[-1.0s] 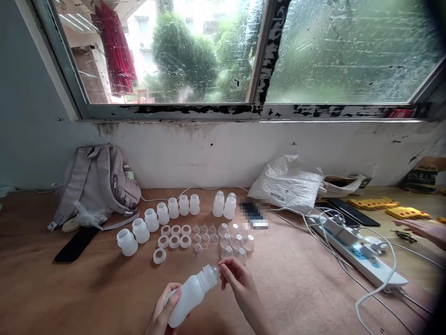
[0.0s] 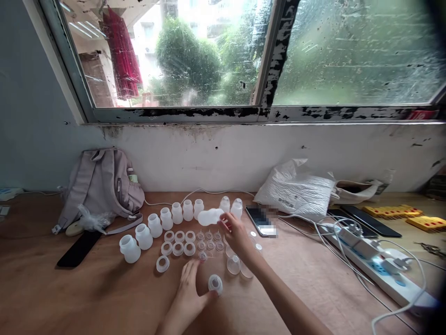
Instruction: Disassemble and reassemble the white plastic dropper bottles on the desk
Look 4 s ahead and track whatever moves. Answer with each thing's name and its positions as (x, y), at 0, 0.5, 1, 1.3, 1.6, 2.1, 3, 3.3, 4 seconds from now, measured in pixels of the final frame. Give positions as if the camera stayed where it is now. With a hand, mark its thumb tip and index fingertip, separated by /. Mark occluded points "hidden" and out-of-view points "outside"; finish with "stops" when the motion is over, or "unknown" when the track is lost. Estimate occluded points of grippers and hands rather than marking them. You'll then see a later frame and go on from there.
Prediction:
white screw ring: (215, 285) (208, 283) (203, 278) (196, 273) (198, 279) (195, 280) (175, 265) stops
clear silicone nipple: (215, 281) (209, 281) (203, 274) (197, 269) (200, 277) (199, 278) (212, 256) stops
left hand: (214, 292)/(203, 260) (213, 290)/(211, 277) (208, 281)/(203, 268) (199, 274)/(197, 262) (201, 273)/(204, 270) (197, 287)/(201, 271) (175, 267)/(169, 250) (176, 265)/(163, 249) (177, 265)/(163, 247)
right hand: (220, 221)/(218, 223) (214, 209)/(211, 209) (211, 209)/(209, 206) (196, 261)/(198, 259) (202, 271)/(201, 276) (201, 277)/(199, 280) (215, 261)/(210, 253) (216, 259)/(211, 252) (214, 249)/(214, 234)

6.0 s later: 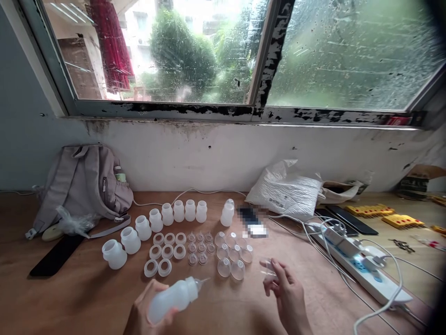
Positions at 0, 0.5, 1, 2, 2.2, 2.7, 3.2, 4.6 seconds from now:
white plastic bottle: (167, 301) (168, 309) (193, 332) (173, 330) (185, 325) (183, 323) (183, 315) (215, 213)
white screw ring: (191, 288) (187, 292) (215, 312) (194, 310) (205, 315) (206, 316) (205, 306) (205, 301)
clear silicone nipple: (200, 283) (194, 286) (223, 306) (201, 303) (213, 310) (214, 313) (213, 305) (205, 298)
clear dome cap: (268, 269) (251, 270) stops
left hand: (177, 306)/(170, 297) (173, 308)/(167, 309) outside/(191, 318) outside outside/(182, 330) outside/(183, 325) outside/(182, 320) (211, 327)/(209, 283)
right hand: (265, 263)/(263, 263) (256, 275)/(262, 263) (208, 306)/(210, 312) (212, 311)/(209, 305) (218, 298)/(218, 305) (218, 301)/(220, 311) (219, 309)/(216, 301) (219, 212)/(216, 212)

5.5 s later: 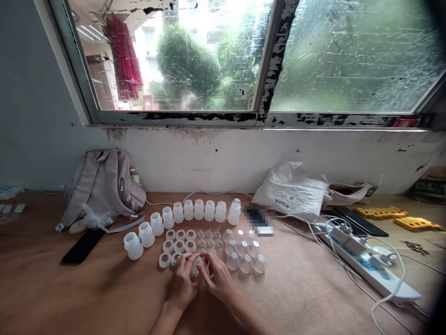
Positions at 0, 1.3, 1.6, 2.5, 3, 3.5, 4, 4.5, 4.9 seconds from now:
white screw ring: (197, 269) (202, 275) (203, 275) (202, 270) (196, 267) (191, 269) (191, 267) (190, 262) (190, 262)
clear silicone nipple: (199, 266) (202, 271) (203, 271) (202, 267) (207, 267) (220, 254) stops
left hand: (198, 271)/(200, 256) (201, 280)/(206, 262) (200, 279)/(206, 261) (201, 276)/(203, 257) (197, 270)/(196, 254) (194, 267)/(192, 254) (183, 267)/(186, 250) (183, 263)/(185, 249) (187, 262)/(185, 250)
right hand: (204, 259)/(201, 253) (211, 277)/(205, 272) (211, 276)/(205, 271) (212, 265)/(209, 267) (214, 267)/(212, 268) (226, 252)/(224, 253) (228, 249)/(223, 252) (226, 251)/(221, 252) (227, 251)/(222, 248)

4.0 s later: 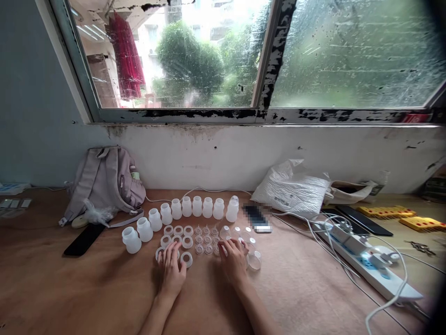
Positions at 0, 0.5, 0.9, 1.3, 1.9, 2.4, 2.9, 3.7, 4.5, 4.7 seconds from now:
white plastic bottle: (232, 210) (232, 210) (232, 210) (232, 211) (229, 229) (195, 284) (194, 293) (174, 276) (208, 299) (212, 307)
white screw ring: (234, 202) (234, 202) (234, 202) (234, 203) (242, 228) (213, 285) (213, 292) (186, 267) (226, 292) (226, 288)
clear silicone nipple: (235, 198) (235, 198) (235, 198) (235, 199) (248, 227) (222, 286) (221, 291) (193, 263) (233, 290) (230, 283)
clear dome cap: (235, 199) (235, 199) (235, 199) (235, 200) (249, 228) (224, 288) (222, 293) (280, 277) (270, 268) (270, 268)
left hand: (179, 260)/(182, 244) (179, 256)/(181, 243) (183, 256)/(182, 244) (184, 256)/(183, 243) (184, 257)/(188, 249) (187, 272)/(188, 276) (185, 292)/(188, 288) (168, 275)/(165, 271) (194, 288)/(199, 290) (219, 322)/(211, 304)
right hand: (223, 244)/(218, 246) (221, 245)/(216, 247) (222, 245)/(217, 243) (231, 213)/(233, 201) (236, 231)/(243, 220) (219, 288)/(221, 275) (220, 291)/(219, 278) (266, 271)/(274, 262) (217, 290)/(221, 272) (215, 283)/(219, 278)

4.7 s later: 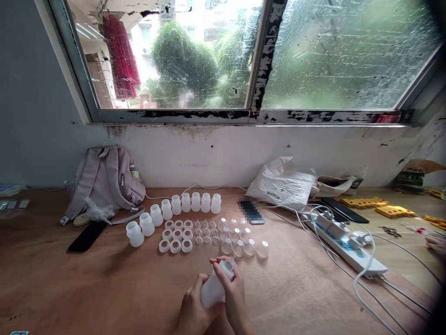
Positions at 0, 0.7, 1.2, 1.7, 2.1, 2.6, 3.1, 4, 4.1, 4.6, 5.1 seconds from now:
white plastic bottle: (213, 288) (212, 302) (208, 287) (213, 293) (186, 262) (199, 269) (234, 205) (226, 206) stops
white screw ring: (225, 270) (222, 274) (217, 264) (224, 275) (229, 264) (220, 269) (220, 269) (220, 269) (220, 269) (207, 280) (205, 285)
clear silicone nipple: (229, 265) (227, 266) (222, 257) (229, 269) (235, 262) (220, 266) (220, 266) (220, 266) (220, 266) (208, 276) (207, 282)
left hand: (220, 297)/(212, 284) (210, 298)/(223, 309) (206, 287)/(214, 290) (212, 301)/(217, 307) (194, 268)/(193, 260) (206, 275)/(200, 263) (199, 270)/(191, 253) (195, 272)/(196, 260) (196, 272)/(197, 261) (204, 288)/(209, 267) (204, 290)/(211, 273)
right hand: (216, 264)/(219, 261) (221, 274)/(217, 270) (229, 256)/(226, 260) (231, 262)/(230, 267) (239, 257)/(238, 253) (213, 272)/(216, 251) (233, 207)/(237, 199) (227, 204)/(231, 197) (223, 220)/(223, 216) (208, 277)/(207, 275) (202, 282)/(205, 285)

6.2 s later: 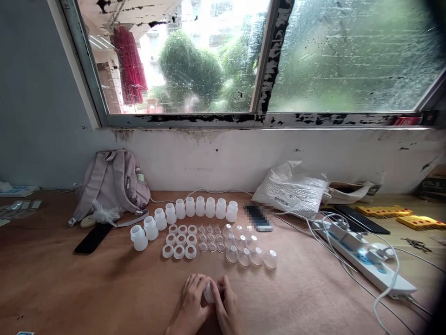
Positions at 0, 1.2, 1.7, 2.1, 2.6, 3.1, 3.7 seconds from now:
white screw ring: (208, 292) (159, 240) stops
clear silicone nipple: (211, 291) (213, 284) (213, 284) (208, 271) (203, 257) stops
left hand: (211, 298)/(215, 285) (162, 241)/(159, 233) (160, 242)/(158, 235) (159, 244)/(159, 237) (160, 245)/(161, 239) (169, 250)/(168, 239) (172, 253)/(171, 241)
right hand: (212, 285)/(214, 292) (211, 286)/(209, 280) (211, 285)/(209, 279) (208, 271)/(208, 270) (209, 258)/(207, 253) (214, 257)/(210, 257) (218, 261)/(214, 261)

